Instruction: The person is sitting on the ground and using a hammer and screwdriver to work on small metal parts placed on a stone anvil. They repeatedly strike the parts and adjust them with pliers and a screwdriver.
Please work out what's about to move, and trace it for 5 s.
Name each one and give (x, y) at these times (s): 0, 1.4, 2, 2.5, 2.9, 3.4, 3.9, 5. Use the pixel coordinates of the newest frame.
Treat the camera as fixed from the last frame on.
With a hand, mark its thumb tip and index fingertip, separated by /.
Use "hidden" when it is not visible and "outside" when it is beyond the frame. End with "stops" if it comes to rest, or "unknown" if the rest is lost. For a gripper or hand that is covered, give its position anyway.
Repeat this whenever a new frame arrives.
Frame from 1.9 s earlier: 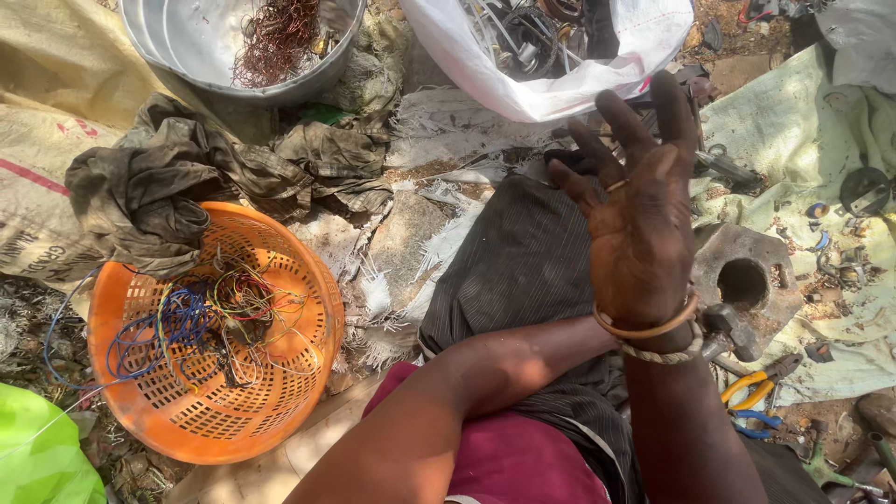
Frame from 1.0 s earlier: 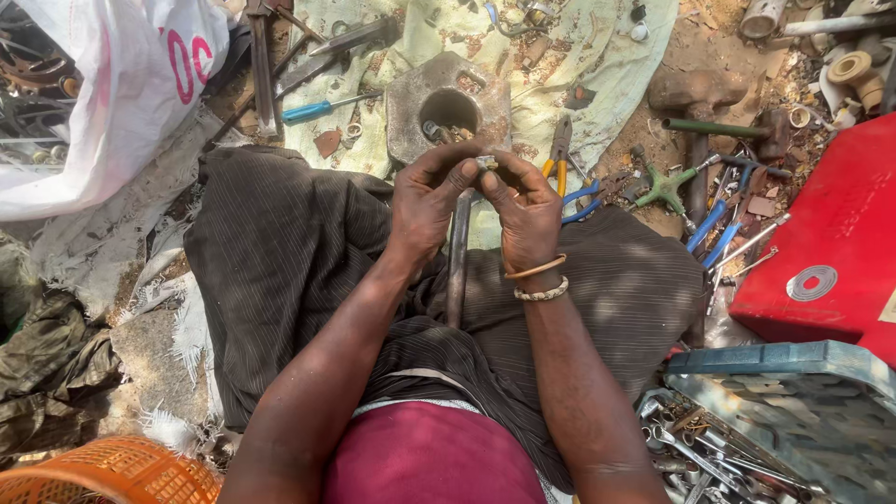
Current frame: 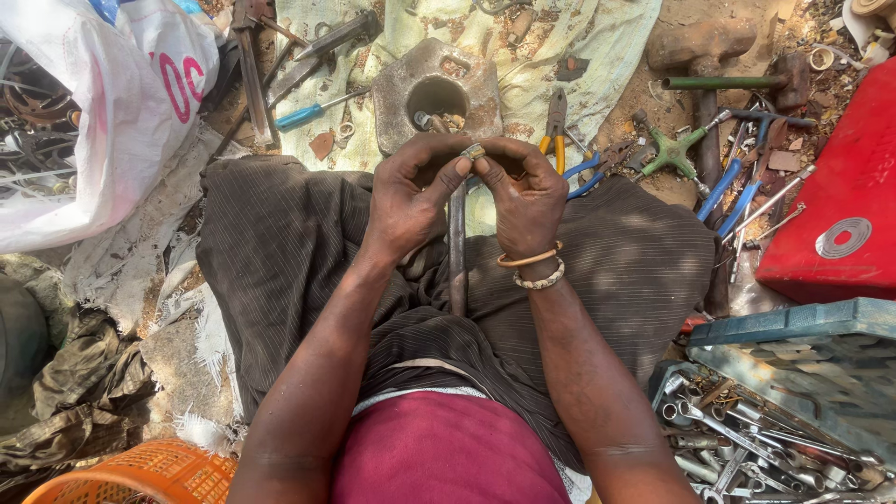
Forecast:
small silver metal fitting: (473, 151) (478, 164) (476, 172) (466, 178) (486, 169) hidden hidden hidden
small metal ring nut: hidden hidden hidden (443, 141) (336, 187) (210, 320) (35, 383) hidden
left hand: (467, 170)/(468, 146) (468, 162)/(462, 152) (465, 166)/(464, 156) (436, 155)/(434, 143) (343, 198)/(342, 173) (216, 336)/(214, 313) (53, 373)/(14, 377) (392, 135)/(388, 122)
right hand: (478, 163)/(487, 143) (513, 154)/(479, 136) (478, 179)/(473, 133) (500, 145)/(459, 152) (498, 153)/(485, 152) outside (477, 151)/(479, 133) (500, 170)/(508, 169)

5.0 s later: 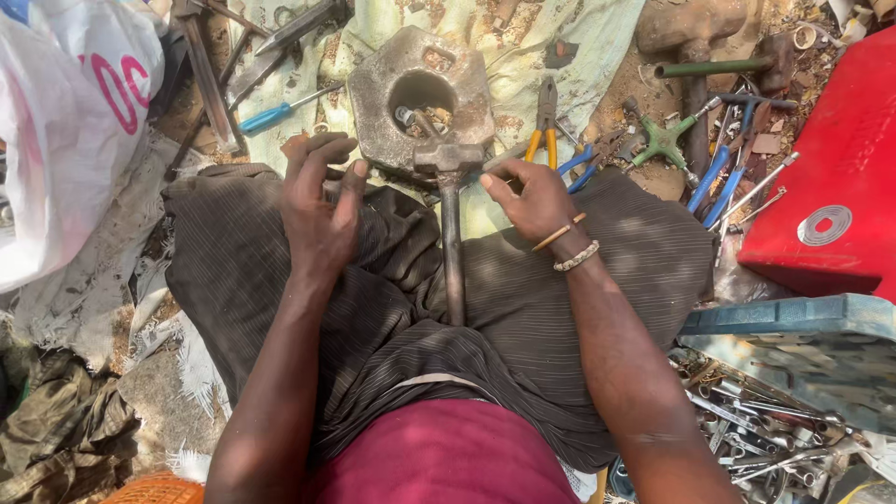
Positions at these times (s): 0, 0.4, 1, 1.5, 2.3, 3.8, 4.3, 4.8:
small brass valve fitting: hidden hidden hidden hidden (449, 55) (470, 184) (413, 180) (381, 197)
bent silver metal strip: hidden hidden hidden hidden hidden (458, 202) (399, 210) (374, 226)
left hand: (362, 164)/(356, 148) (477, 6)/(469, 2) outside (408, 21)/(400, 16) (442, 47)/(444, 38) (444, 191)/(447, 181) (390, 176)/(400, 178) (355, 174)/(368, 186)
right hand: (480, 184)/(488, 181) (463, 176)/(482, 185) (460, 179)/(484, 190) (468, 174)/(483, 177) (496, 138)/(507, 128) (494, 185)/(489, 174) (540, 151)/(561, 155) (624, 148)/(636, 142)

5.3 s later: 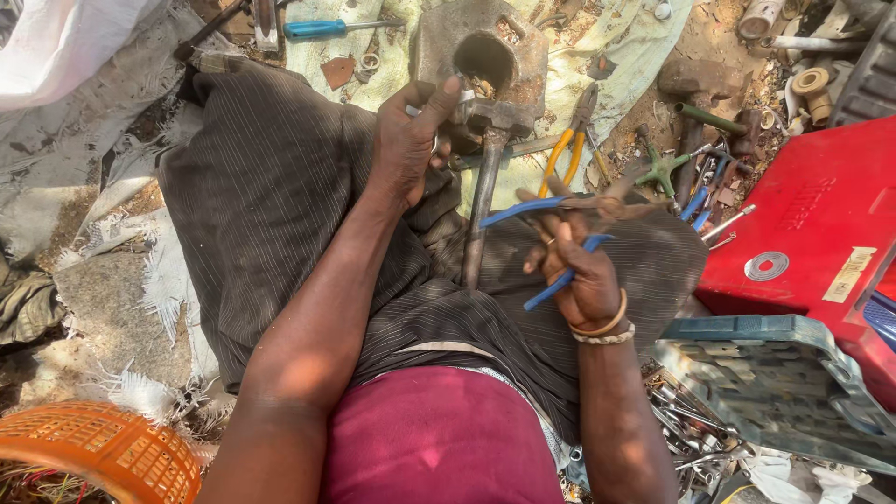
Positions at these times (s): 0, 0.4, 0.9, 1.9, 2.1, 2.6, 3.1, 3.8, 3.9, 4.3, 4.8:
blue-handled pliers: (571, 231) (519, 229) (531, 221) (492, 233) (487, 242) (510, 237) (594, 153) (599, 140) stops
small brass valve fitting: (459, 95) (471, 117) (483, 145) hidden hidden (488, 162) (476, 122) (497, 140) stops
bent silver metal strip: (417, 112) (425, 116) (435, 125) hidden hidden (462, 128) (479, 99) (486, 116) stops
left hand: (453, 84)/(452, 103) (462, 106)/(460, 121) (476, 127)/(465, 138) (488, 109)/(457, 151) (482, 107)/(476, 143) (489, 151)/(490, 101) (475, 129)/(468, 115) (481, 130)/(472, 119) stops
right hand: (563, 223)/(558, 178) (506, 246)/(495, 223) (533, 242)/(523, 241) (472, 252)/(471, 251) (468, 264)/(466, 273) (501, 246)/(492, 254) (567, 160)/(576, 179) (499, 147)/(509, 142) (497, 148)/(507, 141) (495, 154)/(511, 142) (494, 156)/(510, 139)

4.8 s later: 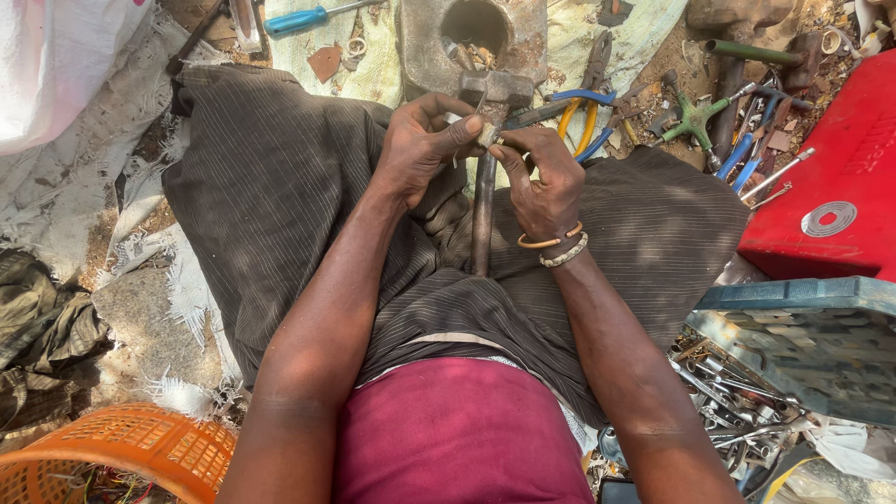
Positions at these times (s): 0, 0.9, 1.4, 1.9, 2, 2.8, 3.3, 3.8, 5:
small brass valve fitting: (487, 133) hidden hidden (507, 145) (510, 142) (521, 160) hidden hidden (506, 162)
bent silver metal strip: (473, 112) hidden hidden hidden (474, 121) (520, 116) (466, 165) hidden hidden
left hand: (474, 123)/(470, 115) (459, 87)/(457, 87) (451, 84)/(455, 70) (498, 132)/(499, 119) (487, 117)/(488, 106) (492, 138)/(504, 111) (470, 191)/(469, 130) unknown
right hand: (489, 153)/(506, 133) (517, 110)/(495, 78) (451, 105)/(473, 62) (500, 156)/(517, 129) (513, 155)/(528, 133) (533, 136)/(516, 134) (540, 146)/(525, 148) (505, 166)/(494, 161) (536, 163)/(518, 148)

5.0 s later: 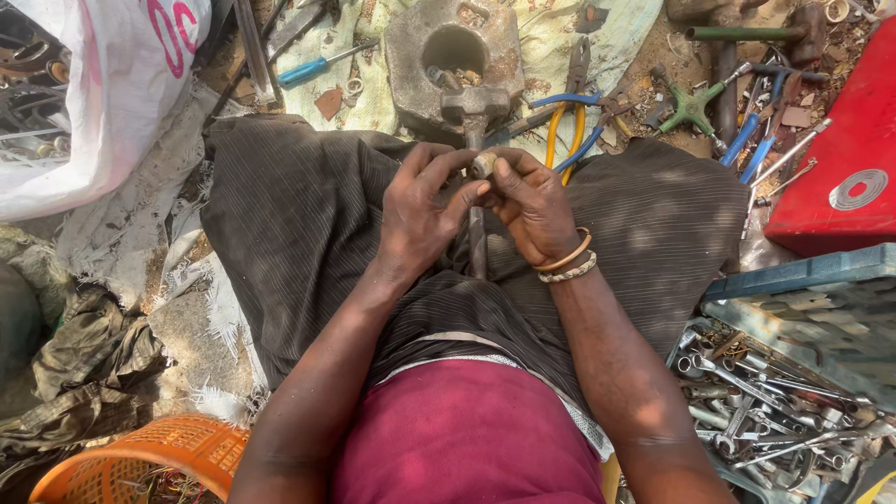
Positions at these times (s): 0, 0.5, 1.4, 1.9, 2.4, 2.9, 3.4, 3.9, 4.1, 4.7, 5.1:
small steel-handled hammer: (476, 213) (476, 213) (476, 213) (476, 213) (476, 213) (481, 120) (439, 134) (453, 128) (458, 81) (469, 99) (455, 131)
light-blue-handled screwdriver: (322, 63) (333, 50) (459, 143) (465, 152) (346, 88) (373, 98) (361, 104) (370, 96) (369, 102) (373, 107) (367, 114)
small brass valve fitting: (483, 165) (553, 138) (548, 113) (549, 117) (420, 89) (430, 102) (416, 108) (423, 107) (425, 106) (430, 112) (424, 117)
left hand: (489, 189)/(474, 152) (313, 44)/(317, 46) (448, 154)/(449, 129) (452, 168)/(452, 145) (345, 100)/(340, 83) (352, 109)/(356, 92) stops
right hand: (513, 163)/(498, 152) (542, 144)/(545, 130) (553, 122)/(555, 103) (543, 126)/(557, 108) (494, 165)/(513, 147) (481, 146)/(494, 115) (447, 151)/(469, 103) (464, 144)/(492, 116) (470, 122)/(485, 93) (468, 133)/(489, 102) (455, 146)/(476, 118)

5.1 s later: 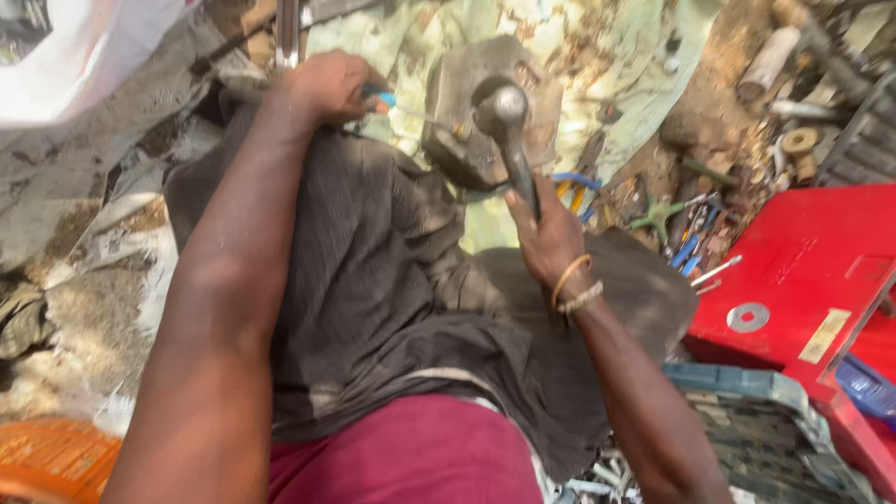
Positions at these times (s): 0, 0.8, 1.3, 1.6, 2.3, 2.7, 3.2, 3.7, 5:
small steel-handled hammer: (521, 175) (538, 219) (542, 249) (541, 253) (540, 244) (531, 252) (536, 249) (544, 253) (558, 263)
light-blue-handled screwdriver: (391, 101) (396, 89) (373, 51) (368, 68) stops
small brass valve fitting: (461, 133) hidden hidden hidden hidden (530, 110) hidden hidden (511, 155)
left hand: (387, 95)/(394, 72) (392, 96)/(391, 70) (383, 52)/(371, 29) (525, 102)/(523, 102) (523, 93)/(515, 92) (518, 107)/(517, 101) (523, 96)/(519, 91) (523, 185)/(527, 152) (510, 176)/(516, 145)
right hand: (515, 189)/(534, 164) (543, 217)/(527, 215) (545, 234)/(558, 219) (527, 231)/(559, 206) (520, 226)/(564, 193) (513, 231)/(548, 201) (519, 223)/(557, 194) (545, 218)/(543, 214) (553, 231)/(552, 226)

